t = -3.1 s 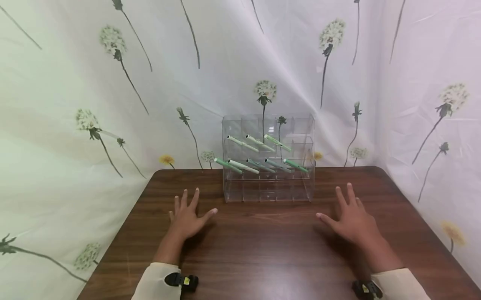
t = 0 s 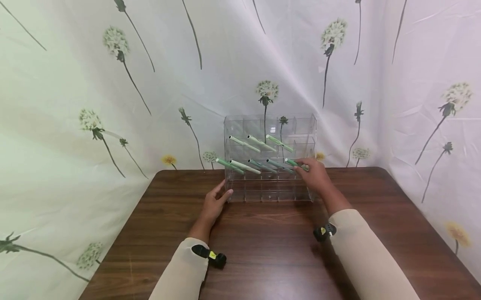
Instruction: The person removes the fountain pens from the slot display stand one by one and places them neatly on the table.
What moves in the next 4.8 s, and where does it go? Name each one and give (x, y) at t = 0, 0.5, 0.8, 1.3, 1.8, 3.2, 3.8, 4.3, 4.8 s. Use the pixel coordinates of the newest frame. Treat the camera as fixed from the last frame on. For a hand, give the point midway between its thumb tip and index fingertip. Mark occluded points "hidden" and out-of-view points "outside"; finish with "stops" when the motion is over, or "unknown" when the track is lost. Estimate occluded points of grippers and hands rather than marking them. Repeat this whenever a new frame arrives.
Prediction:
bright green fountain pen: (298, 164) (297, 164) (297, 163) (296, 157) (300, 153) (286, 173) (273, 189) (262, 199) (254, 206)
right hand: (284, 166) (285, 165) (285, 165) (286, 158) (288, 151) (274, 161) (262, 175) (250, 186) (243, 191)

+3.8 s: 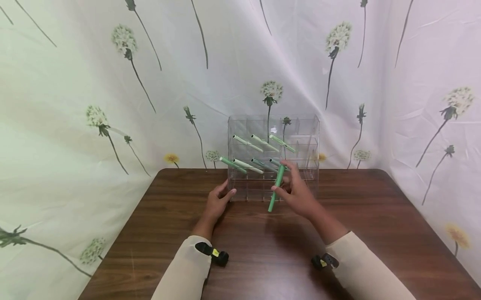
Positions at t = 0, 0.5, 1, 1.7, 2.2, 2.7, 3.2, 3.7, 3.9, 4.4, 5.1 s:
bright green fountain pen: (277, 188) (266, 197) (258, 204) (247, 214) (243, 224) (241, 229) stops
right hand: (266, 174) (253, 185) (246, 190) (235, 199) (230, 209) (228, 213) (228, 214) (228, 213) (228, 213) (230, 213) (243, 202)

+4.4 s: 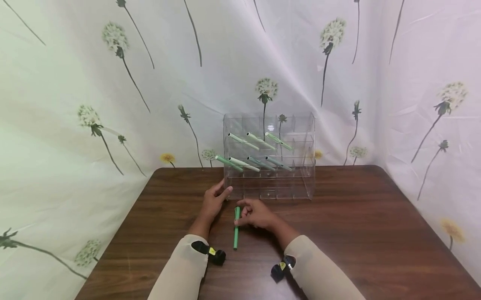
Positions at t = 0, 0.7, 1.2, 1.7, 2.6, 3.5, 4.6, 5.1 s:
right hand: (226, 212) (239, 200) (252, 192) (266, 178) (268, 161) (264, 161) (263, 157) (262, 157)

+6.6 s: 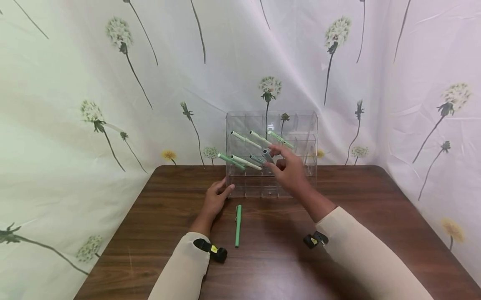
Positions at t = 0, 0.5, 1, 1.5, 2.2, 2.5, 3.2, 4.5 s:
grey-blue fountain pen: (271, 163) (266, 183) (264, 193) (259, 200) (254, 211) (252, 216) (248, 224) (246, 226)
right hand: (256, 155) (254, 165) (250, 175) (248, 185) (242, 196) (239, 201) (235, 209) (233, 212)

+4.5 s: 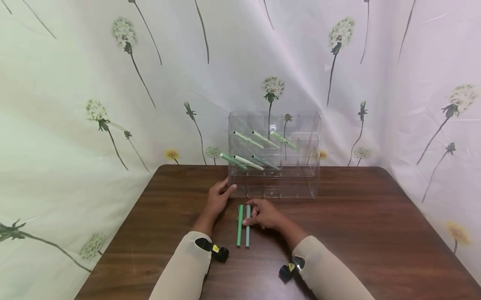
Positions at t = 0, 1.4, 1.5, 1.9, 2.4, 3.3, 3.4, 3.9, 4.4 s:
right hand: (235, 212) (238, 208) (239, 208) (242, 203) (245, 196) (253, 168) (254, 166) (255, 161) (252, 160)

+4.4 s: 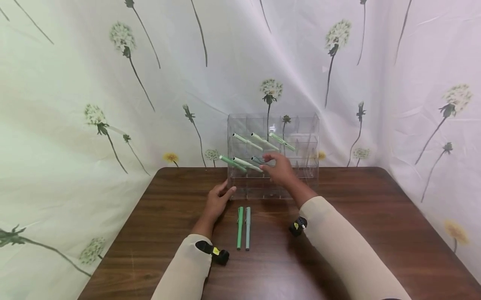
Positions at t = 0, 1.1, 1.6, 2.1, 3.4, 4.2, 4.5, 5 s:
grey-blue fountain pen: (265, 163) (264, 162) (264, 161) (264, 158) (257, 156) (261, 189) (263, 195) (258, 203)
right hand: (251, 162) (250, 164) (250, 163) (251, 160) (245, 157) (242, 179) (242, 179) (244, 187)

